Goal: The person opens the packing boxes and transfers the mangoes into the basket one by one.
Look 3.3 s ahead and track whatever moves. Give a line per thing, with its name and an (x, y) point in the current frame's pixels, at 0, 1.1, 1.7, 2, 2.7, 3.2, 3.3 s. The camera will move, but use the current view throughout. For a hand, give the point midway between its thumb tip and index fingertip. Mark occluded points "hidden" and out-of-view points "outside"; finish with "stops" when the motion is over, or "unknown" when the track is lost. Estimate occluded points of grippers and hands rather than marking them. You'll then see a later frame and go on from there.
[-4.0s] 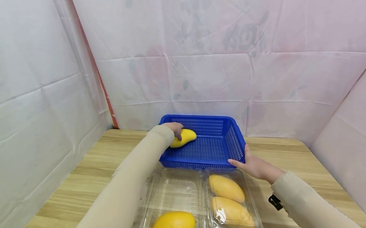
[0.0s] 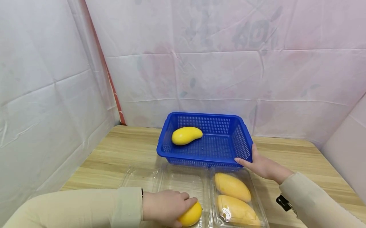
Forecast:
orange-yellow mango: (185, 214) (188, 201) (190, 187) (190, 181) (190, 166) (192, 156) (192, 153)
left hand: (195, 217) (196, 203) (199, 189) (199, 182) (200, 165) (203, 155) (204, 152)

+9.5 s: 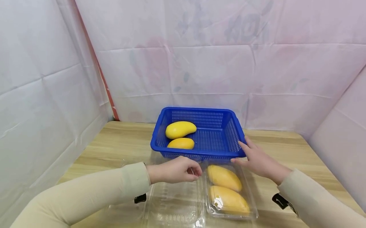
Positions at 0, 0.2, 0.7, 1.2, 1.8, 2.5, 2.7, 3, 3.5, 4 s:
plump oval yellow mango: (229, 200) (229, 200) (229, 200) (229, 200) (229, 200) (229, 200) (229, 200) (229, 200) (219, 198) (217, 197)
left hand: (205, 182) (202, 189) (202, 197) (209, 207) (211, 207) (210, 216) (211, 218) (212, 218) (214, 217) (216, 216)
right hand: (242, 152) (237, 160) (224, 193) (222, 217) (222, 218) (225, 218) (228, 220) (226, 221) (223, 216) (217, 216)

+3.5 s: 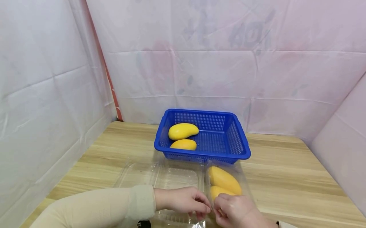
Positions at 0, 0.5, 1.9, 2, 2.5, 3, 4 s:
plump oval yellow mango: (222, 194) (221, 193) (220, 194) (220, 194) (220, 196) (222, 199) (221, 205)
left hand: (216, 217) (218, 215) (217, 217) (217, 217) (220, 220) (219, 219) (214, 168)
right hand: (225, 215) (219, 215) (222, 219) (223, 219) (228, 223) (230, 225) (227, 216)

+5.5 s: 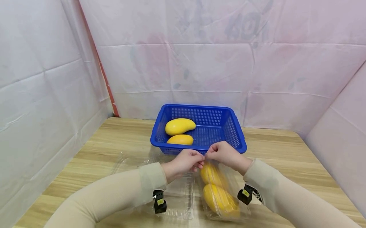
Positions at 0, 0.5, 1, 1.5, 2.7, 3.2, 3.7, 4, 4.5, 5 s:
left hand: (211, 162) (211, 163) (211, 164) (207, 165) (202, 165) (201, 167) (200, 178) stops
right hand: (213, 160) (213, 162) (214, 162) (226, 153) (280, 159) unknown

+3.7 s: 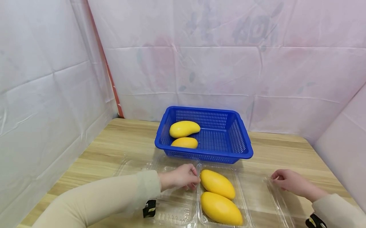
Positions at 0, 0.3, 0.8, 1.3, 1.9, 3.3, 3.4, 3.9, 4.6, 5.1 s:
left hand: (205, 183) (205, 181) (205, 180) (204, 183) (204, 198) (171, 138) stops
right hand: (280, 184) (277, 185) (275, 186) (275, 187) (242, 185) (220, 211) stops

